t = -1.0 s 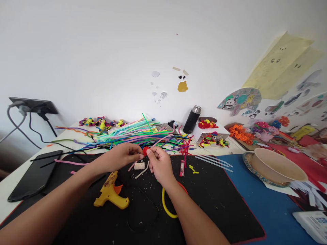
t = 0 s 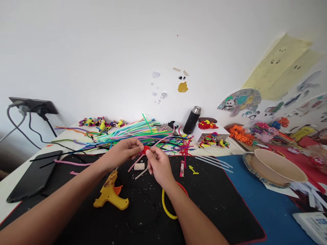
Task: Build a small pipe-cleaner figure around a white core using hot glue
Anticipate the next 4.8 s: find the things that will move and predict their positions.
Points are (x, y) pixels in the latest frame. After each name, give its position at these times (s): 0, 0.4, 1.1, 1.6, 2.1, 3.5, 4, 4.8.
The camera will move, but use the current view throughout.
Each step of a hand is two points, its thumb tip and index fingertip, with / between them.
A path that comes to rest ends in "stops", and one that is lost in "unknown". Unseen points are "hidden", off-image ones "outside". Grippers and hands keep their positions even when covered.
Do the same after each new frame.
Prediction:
red pipe cleaner with coiled end: (146, 149) (148, 150) (146, 151) (145, 153) (145, 152) (143, 153) (143, 153) (137, 148)
left hand: (148, 146)/(142, 152) (149, 148)/(143, 154) (148, 151)/(142, 155) (148, 153)/(142, 157) (147, 157)/(142, 156) (143, 152)/(138, 154) (143, 152)/(139, 153) (136, 140)/(137, 138)
right hand: (147, 149)/(147, 156) (147, 149)/(148, 156) (146, 149)/(147, 157) (146, 150)/(148, 158) (146, 150)/(147, 157) (144, 152)/(147, 158) (144, 152)/(147, 157) (152, 147)/(154, 152)

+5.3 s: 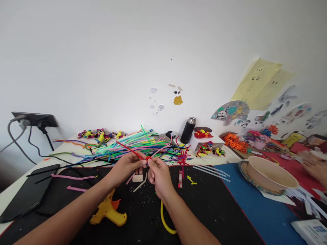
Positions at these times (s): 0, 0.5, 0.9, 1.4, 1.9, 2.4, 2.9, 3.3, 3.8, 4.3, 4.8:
red pipe cleaner with coiled end: (138, 155) (139, 153) (137, 152) (141, 152) (143, 152) (142, 150) (152, 159) (148, 160) (146, 159) (138, 154) (143, 167)
left hand: (150, 161)/(147, 161) (148, 161)/(145, 163) (146, 161)/(141, 165) (148, 163)/(149, 159) (149, 161)/(145, 165) (145, 156)/(140, 163) (149, 174)/(142, 179) (146, 160)/(141, 167) (143, 154)/(137, 161) (129, 149)/(125, 153) (140, 160)/(136, 165)
right hand: (149, 158)/(150, 164) (147, 160)/(148, 166) (146, 160)/(146, 165) (149, 158)/(150, 164) (147, 160)/(148, 166) (145, 161)/(146, 166) (149, 157)/(148, 163) (152, 156)/(146, 160) (151, 156)/(144, 157) (156, 154)/(148, 158) (144, 161)/(139, 169)

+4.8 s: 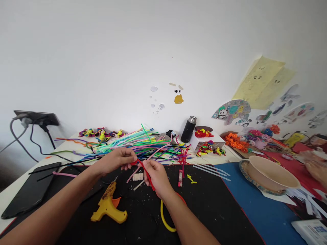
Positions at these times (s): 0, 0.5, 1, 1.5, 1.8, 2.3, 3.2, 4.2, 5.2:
red pipe cleaner with coiled end: (143, 166) (143, 166) (144, 163) (144, 162) (144, 161) (142, 163) (147, 161) stops
left hand: (140, 159)/(136, 164) (144, 157)/(138, 163) (141, 160)/(139, 161) (142, 156)/(139, 159) (143, 156)/(139, 158) (143, 159)/(139, 162) (148, 158)/(145, 162) (146, 163)/(146, 161) (143, 163)/(146, 157)
right hand: (144, 159)/(139, 167) (142, 162)/(140, 169) (144, 160)/(142, 168) (145, 159)/(143, 167) (144, 160)/(142, 168) (143, 160)/(142, 168) (147, 159)/(146, 167) (148, 159)/(148, 166) (146, 161)/(146, 169)

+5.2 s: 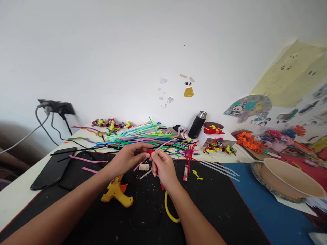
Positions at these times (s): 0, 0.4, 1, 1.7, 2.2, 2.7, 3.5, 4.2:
red pipe cleaner with coiled end: (150, 152) (150, 153) (148, 154) (149, 153) (148, 152) (144, 144) (153, 149) (141, 130)
left hand: (150, 154)/(153, 149) (151, 152)/(149, 157) (150, 150)/(147, 154) (151, 149)/(146, 154) (149, 148)/(144, 152) (138, 139)/(134, 141) (147, 150)/(145, 151) (133, 135)/(130, 138)
right hand: (152, 153)/(151, 160) (149, 154)/(149, 162) (149, 153)/(148, 161) (148, 154)/(147, 161) (148, 154)/(147, 161) (154, 149)/(150, 157) (155, 149)/(150, 158) (140, 159)/(139, 166)

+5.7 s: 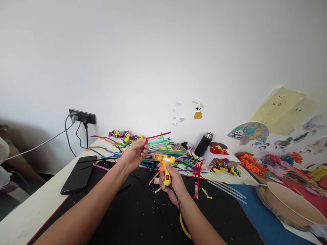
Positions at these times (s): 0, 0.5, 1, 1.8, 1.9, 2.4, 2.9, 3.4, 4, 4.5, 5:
red pipe cleaner with coiled end: (155, 136) (162, 145) (166, 146) (171, 154) (172, 155) (171, 154) (171, 154) (172, 155) stops
yellow hot glue gun: (165, 165) (176, 168) (179, 167) (179, 168) stops
left hand: (148, 140)/(144, 144) (154, 144)/(149, 149) (159, 148)/(155, 155) (164, 154)/(159, 160) (165, 154)/(159, 161) (164, 154)/(159, 161) (164, 154)/(160, 162) (165, 154)/(160, 162) (165, 154)/(160, 162) (165, 155)/(160, 159) (165, 154)/(161, 159)
right hand: (168, 162)/(158, 166) (175, 165)/(169, 170) (177, 165)/(169, 171) (176, 166)/(169, 175) (176, 165)/(170, 175) (175, 166)/(170, 177) (176, 166)/(171, 176) (176, 166)/(171, 177) (175, 166)/(170, 178) (175, 166)/(171, 180) (174, 166)/(171, 181)

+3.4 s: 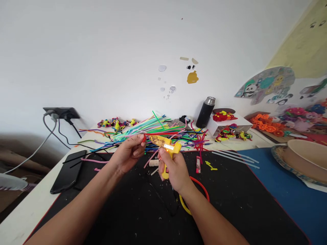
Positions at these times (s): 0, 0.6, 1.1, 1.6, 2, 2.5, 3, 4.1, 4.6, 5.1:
red pipe cleaner with coiled end: (157, 134) (158, 134) (159, 136) (159, 136) (159, 136) (159, 136) (159, 136) (158, 136) (158, 136) (150, 131)
left hand: (147, 135)/(143, 145) (147, 135)/(144, 145) (147, 136)/(143, 142) (147, 135)/(144, 141) (146, 136)/(143, 141) (146, 136)/(144, 140) (146, 135)/(143, 140) (145, 134)/(142, 140) (144, 134)/(142, 139) (133, 128)/(131, 132)
right hand: (160, 147)/(159, 159) (160, 148)/(159, 161) (159, 147)/(160, 163) (158, 147)/(160, 165) (158, 148)/(160, 167) (158, 148)/(159, 166) (158, 148)/(159, 167) (158, 149)/(159, 166) (157, 148)/(158, 166) (153, 151)/(155, 167)

